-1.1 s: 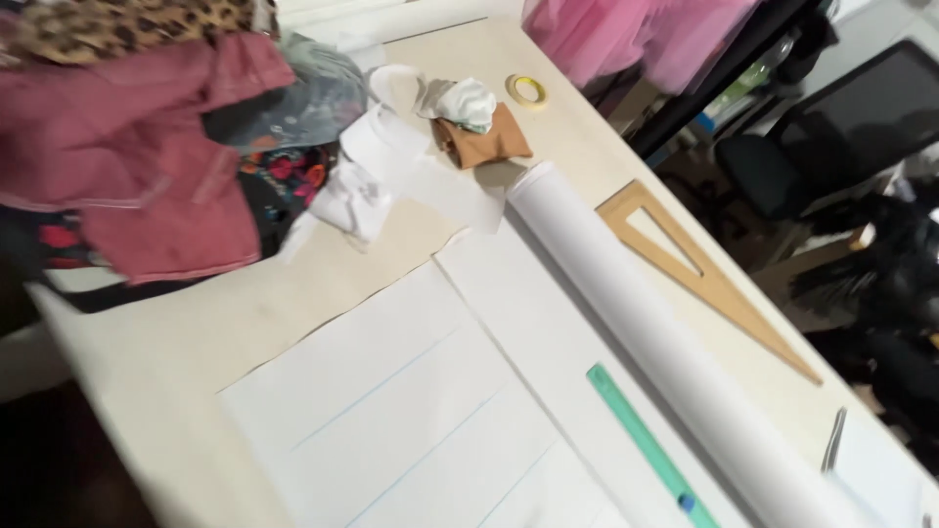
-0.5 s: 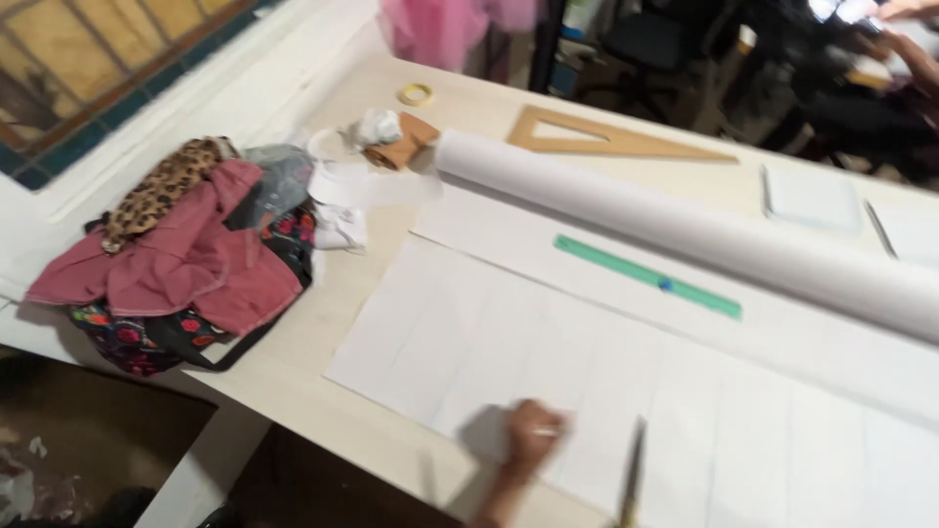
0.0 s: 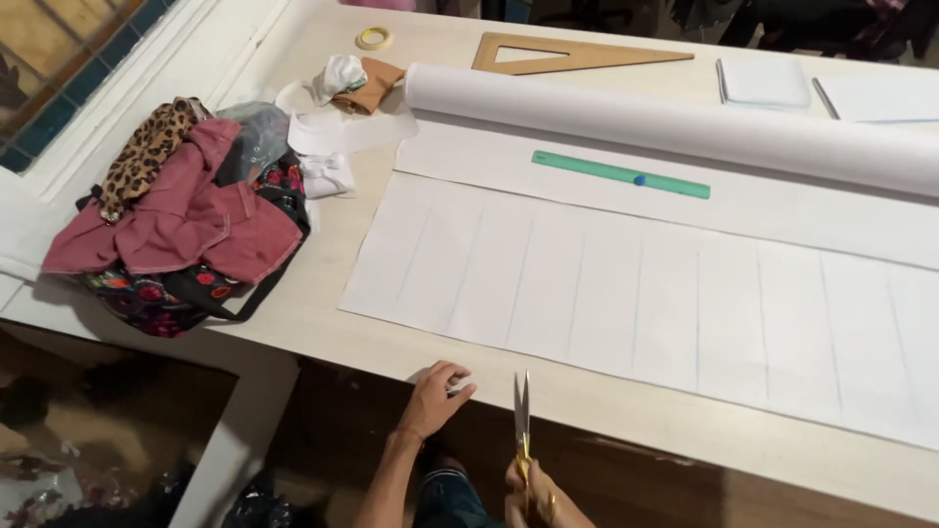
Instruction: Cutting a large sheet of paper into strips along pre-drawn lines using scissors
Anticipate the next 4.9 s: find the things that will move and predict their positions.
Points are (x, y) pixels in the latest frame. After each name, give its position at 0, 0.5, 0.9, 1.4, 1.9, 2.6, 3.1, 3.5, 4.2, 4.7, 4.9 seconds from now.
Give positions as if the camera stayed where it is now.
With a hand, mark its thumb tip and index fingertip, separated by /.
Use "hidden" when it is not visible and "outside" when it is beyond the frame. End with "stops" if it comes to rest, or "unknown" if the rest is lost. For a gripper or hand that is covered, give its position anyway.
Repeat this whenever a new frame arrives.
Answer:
gold-handled scissors: (524, 440) (394, 367) (391, 362) (387, 359) (386, 358) (384, 355) (384, 352) (388, 345) (392, 334) (393, 325) (393, 318)
left hand: (470, 383)/(468, 373) (378, 336)/(372, 322) (385, 329)/(383, 324) (381, 314)/(377, 317) (379, 311)/(380, 316) (376, 310)/(380, 316) stops
right hand: (523, 454)/(514, 487) (381, 382)/(382, 407) (376, 374)/(371, 397) (370, 373)/(366, 395) (373, 368)/(365, 390) (368, 367)/(363, 389) (370, 360)/(363, 383) (373, 354)/(364, 377) (376, 341)/(368, 365) (379, 326)/(372, 354) (381, 319)/(370, 347)

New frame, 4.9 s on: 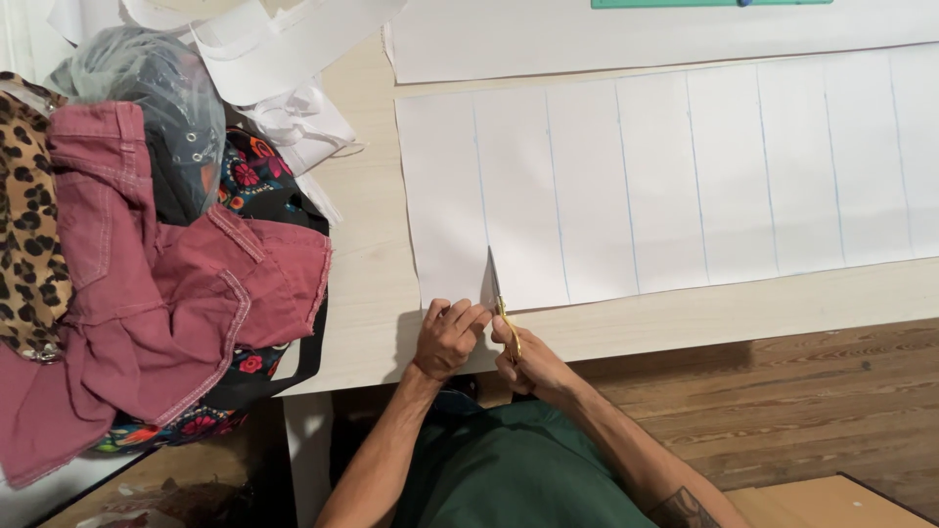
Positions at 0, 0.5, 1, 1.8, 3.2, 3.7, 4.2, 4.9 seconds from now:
gold-handled scissors: (499, 302) (497, 291) (495, 289) (494, 265) (489, 223) (486, 203) (484, 187) (478, 158)
left hand: (485, 318)/(487, 318) (487, 319)/(485, 320) (506, 348)/(502, 310) (518, 351)/(505, 306) (516, 347)/(503, 307) stops
right hand: (495, 314)/(481, 340) (495, 302)/(479, 330) (492, 301)/(476, 325) (489, 278)/(484, 305) (483, 235)/(481, 264) (478, 217)/(493, 247) (474, 201)/(489, 232) (470, 171)/(478, 203)

